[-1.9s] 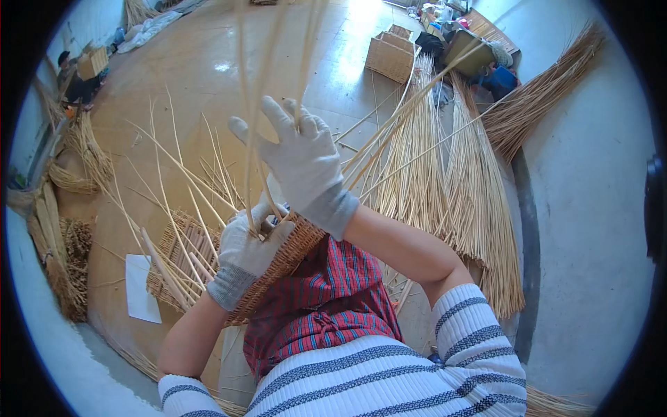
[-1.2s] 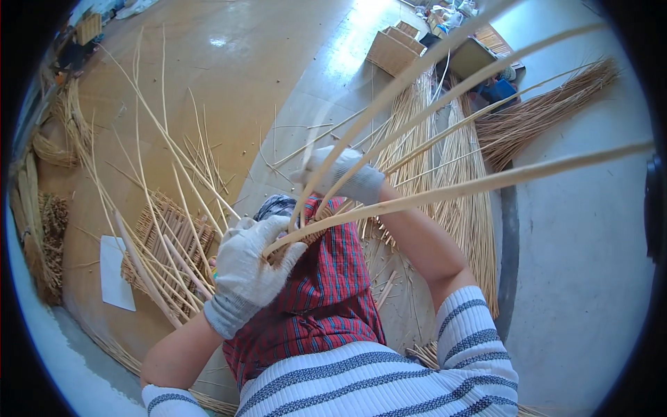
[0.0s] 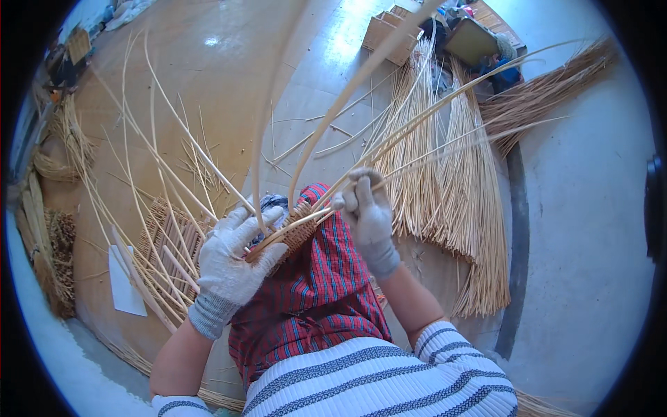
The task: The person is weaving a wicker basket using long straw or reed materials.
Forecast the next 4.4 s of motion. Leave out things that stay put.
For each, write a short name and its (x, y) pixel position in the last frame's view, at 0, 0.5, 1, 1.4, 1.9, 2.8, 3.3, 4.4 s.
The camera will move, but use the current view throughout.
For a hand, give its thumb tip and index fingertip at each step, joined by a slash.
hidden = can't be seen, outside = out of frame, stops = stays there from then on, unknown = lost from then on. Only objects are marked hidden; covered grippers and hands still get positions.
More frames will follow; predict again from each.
partly woven wicker basket with long reeds: (279, 245) (279, 259) (277, 258) (278, 256) (288, 254) (274, 258) (279, 256) (282, 255)
left hand: (278, 251)/(272, 211) (307, 236)/(284, 223) (301, 226)/(283, 216) (306, 225)/(290, 196) (309, 228)/(297, 183) (308, 233)/(291, 202) (297, 222)/(290, 198) (308, 234)/(299, 181)
right hand: (371, 171)/(355, 161) (366, 187)/(351, 179) (395, 232)/(347, 232) (228, 180)/(258, 174) (333, 93)/(313, 85) (395, 157)/(376, 179) (282, 101)/(290, 148) (376, 156)/(367, 149)

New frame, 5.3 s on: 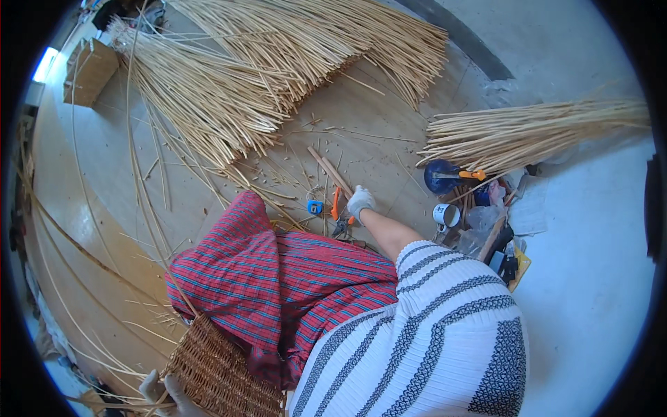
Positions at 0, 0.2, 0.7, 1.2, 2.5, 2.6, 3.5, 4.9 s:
partly woven wicker basket with long reeds: (221, 375) (217, 377) (214, 381) (216, 393) (206, 403) (204, 405) (208, 395) (220, 389)
short wooden rod: (332, 174) (328, 174) (285, 155) (109, 372) (127, 375) (128, 379) (140, 383) (138, 378)
left hand: (164, 374)/(152, 371) (166, 378)/(154, 375) (169, 376)/(158, 375) (189, 373)/(163, 377) (176, 374)/(151, 368) (167, 377)/(143, 376) (154, 373)/(163, 374) (175, 362)/(167, 359)
right hand: (353, 199)/(358, 192) (346, 199)/(353, 193) (281, 178)/(282, 167) (105, 382)/(101, 359) (103, 272)/(103, 292) (101, 281)/(96, 301) (165, 283)/(155, 289) (141, 306)/(132, 293)

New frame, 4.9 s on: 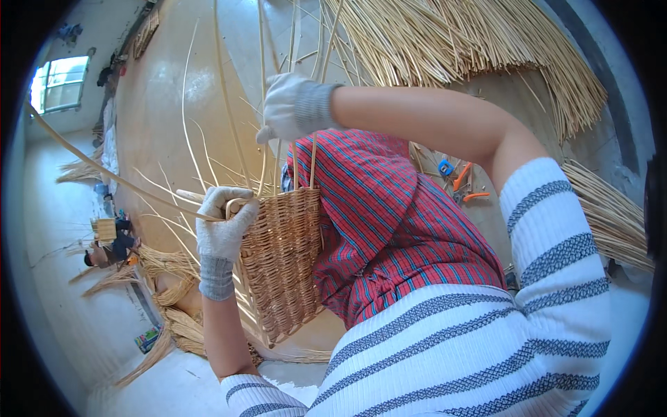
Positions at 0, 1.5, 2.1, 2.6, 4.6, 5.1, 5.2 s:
partly woven wicker basket with long reeds: (279, 259) (276, 257) (277, 263) (273, 267) (182, 177) (187, 172) (187, 170)
short wooden rod: (200, 199) (204, 191) (204, 205) (178, 229) (117, 195) (116, 190) (113, 192)
left hand: (256, 205)/(249, 199) (262, 211)/(249, 189) (264, 211)/(247, 194) (246, 234)/(226, 219) (149, 210)/(147, 185) (152, 194)/(147, 184) (154, 182)/(141, 176)
right hand: (258, 136)/(256, 122) (285, 173)/(282, 156) (290, 140)/(305, 142) (298, 186)/(309, 185) (170, 98)/(179, 96) (185, 115)/(180, 93) (184, 118)/(179, 93)

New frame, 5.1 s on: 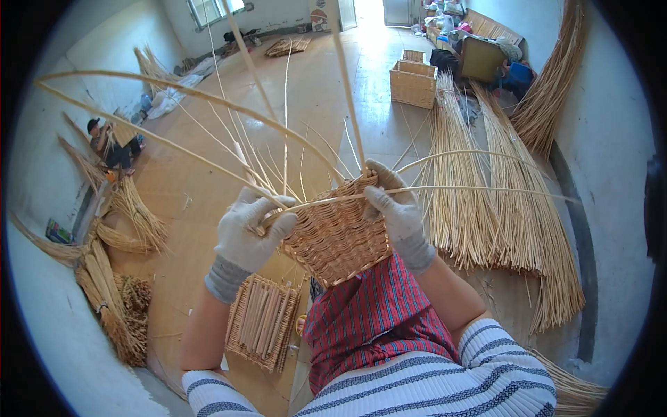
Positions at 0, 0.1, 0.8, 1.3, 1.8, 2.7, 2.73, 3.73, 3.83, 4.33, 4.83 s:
short wooden rod: (248, 169) (242, 166) (235, 169) hidden hidden (235, 186) (235, 185) (224, 188) stops
left hand: (294, 220)/(287, 203) (301, 212)/(288, 191) (316, 207)/(306, 199) (306, 200)/(305, 185) (303, 205)/(299, 189) (293, 218)/(291, 197) (293, 212)/(290, 196) (313, 191)/(301, 156) (313, 194)/(303, 160) (310, 198)/(307, 183) (311, 200)/(307, 182)
right hand: (370, 191)/(370, 165) (367, 192)/(369, 164) (348, 245)/(340, 224) (281, 143)/(283, 137) (298, 148)/(307, 139) (400, 156)/(396, 148) (400, 154)/(396, 147) (279, 121)/(277, 113) (283, 122)/(291, 109) (266, 103)/(268, 84) (260, 127)/(238, 108)

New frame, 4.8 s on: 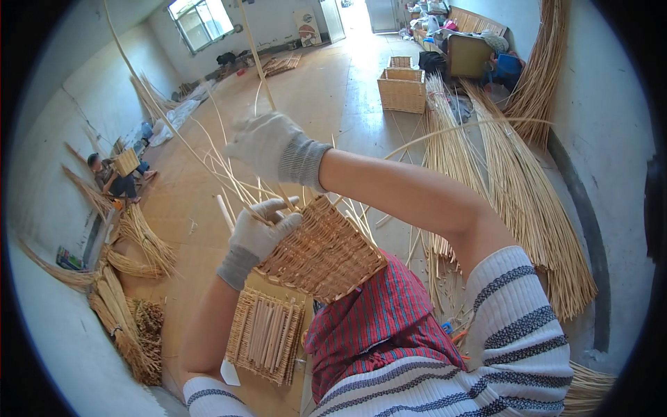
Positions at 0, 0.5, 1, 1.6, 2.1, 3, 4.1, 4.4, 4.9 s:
partly woven wicker basket with long reeds: (320, 250) (320, 250) (319, 251) (319, 256) (324, 260) (335, 242) (341, 234) (332, 262) (315, 267)
short wooden rod: (226, 215) (225, 217) (231, 216) (228, 219) (232, 230) hidden hidden (253, 229) (242, 256)
short wooden rod: hidden hidden hidden hidden hidden hidden (510, 269) (464, 187) (281, 189)
left hand: (299, 219)/(296, 203) (293, 235)/(293, 209) (312, 211)/(303, 214) (316, 216)/(309, 202) (310, 219)/(306, 197) (307, 182)/(305, 172) (270, 204)/(265, 196) (304, 249)/(292, 235) (311, 256)/(286, 225)
right hand: (247, 159)/(227, 144) (342, 142)/(332, 138) (366, 168)/(356, 167) (272, 165)/(273, 159) (193, 179)/(198, 159) (439, 208)/(432, 211) (501, 261)/(505, 262) (440, 195)/(442, 173) (255, 171)/(255, 180)

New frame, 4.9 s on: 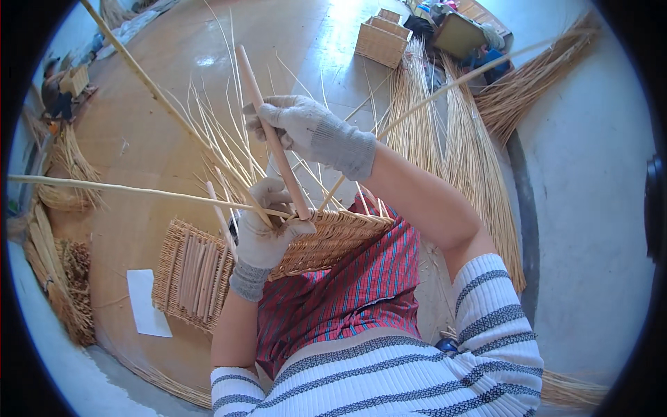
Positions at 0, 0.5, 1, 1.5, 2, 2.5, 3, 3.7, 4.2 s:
partly woven wicker basket with long reeds: (318, 242) (314, 242) (318, 236) (320, 230) (328, 219) (360, 200) (329, 227) (327, 242) (330, 243)
short wooden rod: (221, 218) (217, 219) (223, 209) (227, 193) (239, 182) (266, 168) hidden hidden hidden
short wooden rod: (273, 133) (282, 170) (272, 151) (265, 150) (270, 152) (286, 150) (287, 158) (277, 168) (277, 164)
left hand: (316, 229)/(285, 184) (311, 222)/(301, 195) (306, 216)/(295, 188) (301, 218)/(298, 203) (288, 208)/(291, 211) (290, 214)/(290, 219) (298, 224)/(293, 206) (286, 229)/(282, 216) (289, 226)/(283, 215)
right hand: (261, 105)/(250, 115) (237, 107)/(230, 91) (347, 94)/(320, 111) (330, 87)/(305, 109) (332, 83)/(306, 103) (428, 127)/(394, 129) (382, 233)/(359, 235) (355, 269)/(352, 254) (358, 153)/(342, 159)

